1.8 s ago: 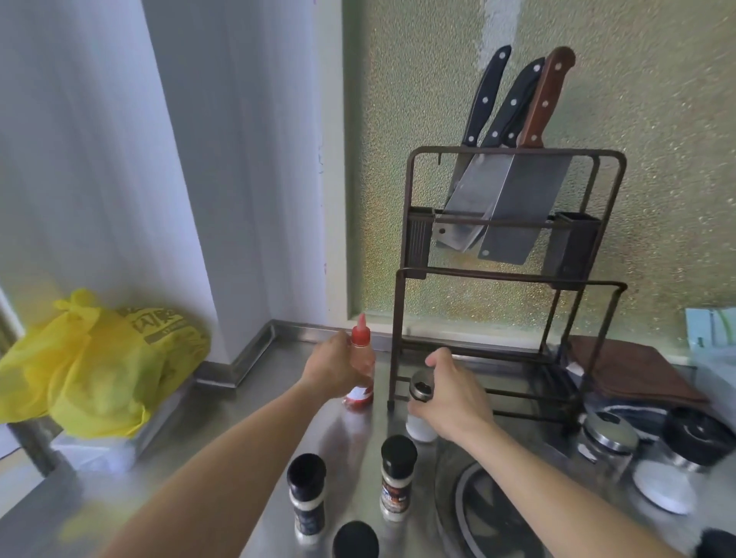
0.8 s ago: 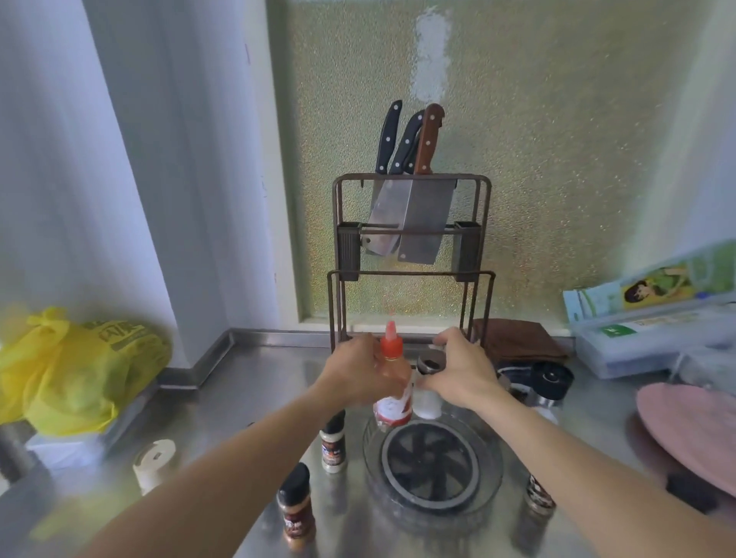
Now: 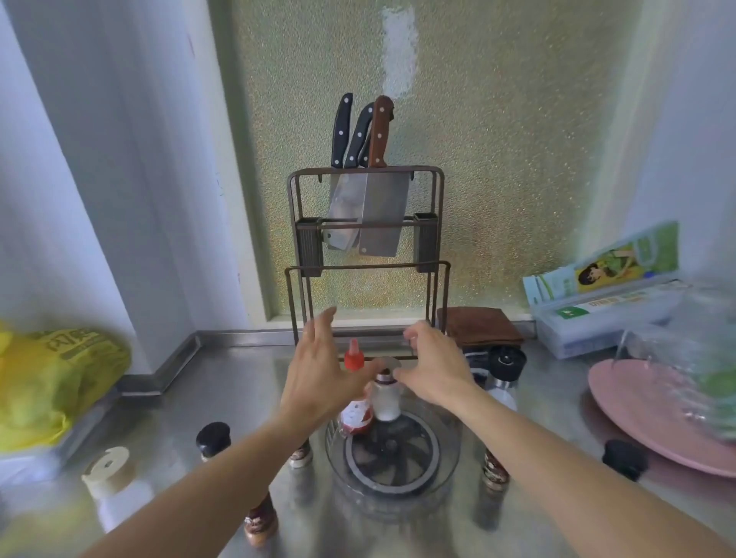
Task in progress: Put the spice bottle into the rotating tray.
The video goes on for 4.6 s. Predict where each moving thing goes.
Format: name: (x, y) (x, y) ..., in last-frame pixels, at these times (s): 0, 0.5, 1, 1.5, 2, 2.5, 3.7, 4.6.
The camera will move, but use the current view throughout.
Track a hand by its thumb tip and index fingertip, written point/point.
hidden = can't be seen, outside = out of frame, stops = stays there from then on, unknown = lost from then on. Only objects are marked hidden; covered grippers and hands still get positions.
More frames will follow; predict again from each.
glass spice jar with steel lid: (451, 381) (451, 381) (459, 389) (424, 383) (415, 402) (398, 393) stops
glass salt grinder with wide black top: (503, 377) (503, 384) (507, 378) (467, 382) (443, 405) (431, 415) stops
black-capped spice bottle with dark red label: (496, 467) (496, 467) (496, 467) (496, 467) (496, 467) (496, 467) (407, 425) (375, 426)
black-capped spice bottle with red and white label: (622, 463) (622, 463) (622, 463) (622, 463) (622, 463) (622, 463) (465, 442) (392, 427)
left hand: (385, 364)/(338, 313) (461, 369)/(457, 342) (458, 380)/(453, 354) (425, 379)/(431, 336) (417, 396)/(422, 350) (408, 373)/(430, 325) (404, 420)/(415, 388) (362, 405)/(368, 390)
right hand: (394, 369)/(406, 331) (493, 366)/(522, 335) (498, 378)/(520, 348) (450, 378)/(480, 329) (426, 409)/(448, 356) (463, 399)/(478, 345) (457, 445)/(454, 409) (402, 405)/(393, 378)

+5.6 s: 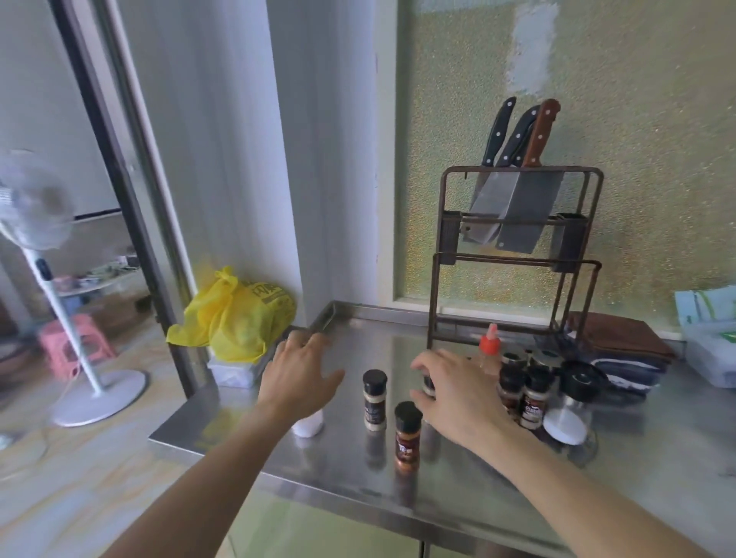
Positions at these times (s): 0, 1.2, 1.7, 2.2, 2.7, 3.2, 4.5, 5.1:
glass shaker with cream lid: (307, 419) (502, 379) (500, 399) (490, 404) (496, 389) stops
black-capped bottle of orange-brown spice: (407, 436) (577, 436) (540, 426) (514, 428) stops
black-capped pale spice bottle with black label: (375, 399) (375, 399) (375, 399) (375, 399) (378, 396) (383, 372) (524, 436) (520, 437)
black-capped pale spice bottle with brown label: (430, 384) (430, 384) (430, 384) (430, 384) (430, 384) (427, 383) (565, 430) (555, 440)
left hand: (341, 373)/(324, 344) (510, 395)/(490, 345) (504, 411)/(487, 367) (466, 405)/(471, 357) (388, 395)/(388, 362) (393, 366)/(391, 343) (555, 424)/(554, 397) (546, 387)/(522, 367)
right hand: (411, 384)/(410, 362) (563, 440)/(578, 405) (525, 427)/(540, 392) (501, 431)/(513, 395) (430, 392)/(425, 356) (433, 378)/(437, 352) (575, 416)/(578, 386) (597, 433)/(606, 406)

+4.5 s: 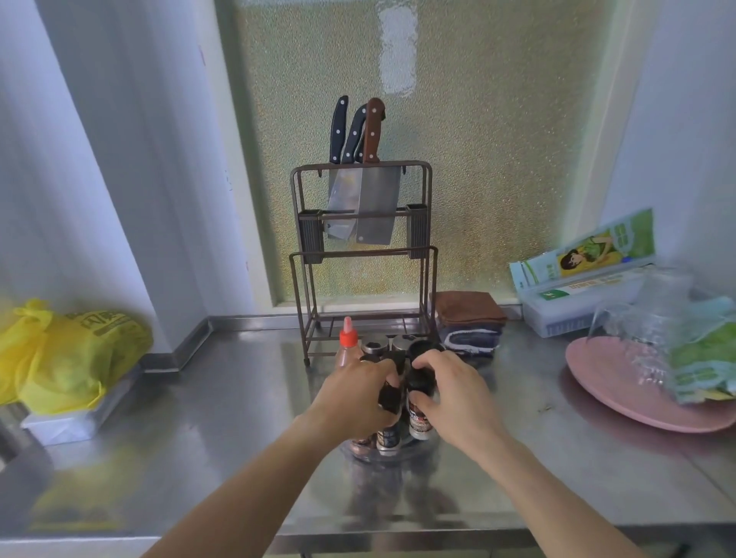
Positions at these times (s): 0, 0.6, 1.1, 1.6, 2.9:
squeeze bottle with red nozzle: (348, 350) (348, 350) (348, 350) (348, 350) (194, 304)
small white shaker with metal lid: (373, 350) (373, 350) (373, 350) (373, 350) (234, 307)
glass spice jar with steel lid: (400, 345) (400, 345) (400, 345) (400, 345) (252, 305)
glass salt grinder with wide black top: (423, 353) (423, 353) (423, 353) (423, 353) (247, 319)
black-capped spice bottle with dark red label: (369, 372) (369, 372) (369, 372) (369, 372) (221, 323)
black-capped spice bottle with red and white label: (396, 360) (396, 360) (396, 360) (396, 360) (236, 319)
glass shaker with cream lid: (337, 384) (337, 384) (337, 384) (337, 384) (183, 328)
black-capped bottle of orange-brown spice: (361, 442) (361, 442) (361, 442) (361, 442) (191, 346)
black-capped pale spice bottle with black label: (389, 419) (388, 420) (388, 420) (388, 420) (234, 361)
black-capped pale spice bottle with brown label: (420, 405) (415, 415) (415, 415) (415, 415) (254, 356)
clear round rotating tray: (389, 437) (389, 437) (384, 429) (374, 427) (231, 365)
left hand: (397, 405)/(396, 379) (375, 374)/(360, 357) (334, 429)/(331, 413) (320, 425)/(332, 400) (189, 360)/(200, 361)
right hand: (413, 393)/(415, 364) (430, 404)/(436, 378) (436, 418)/(436, 396) (428, 422)/(415, 399) (264, 353)/(263, 350)

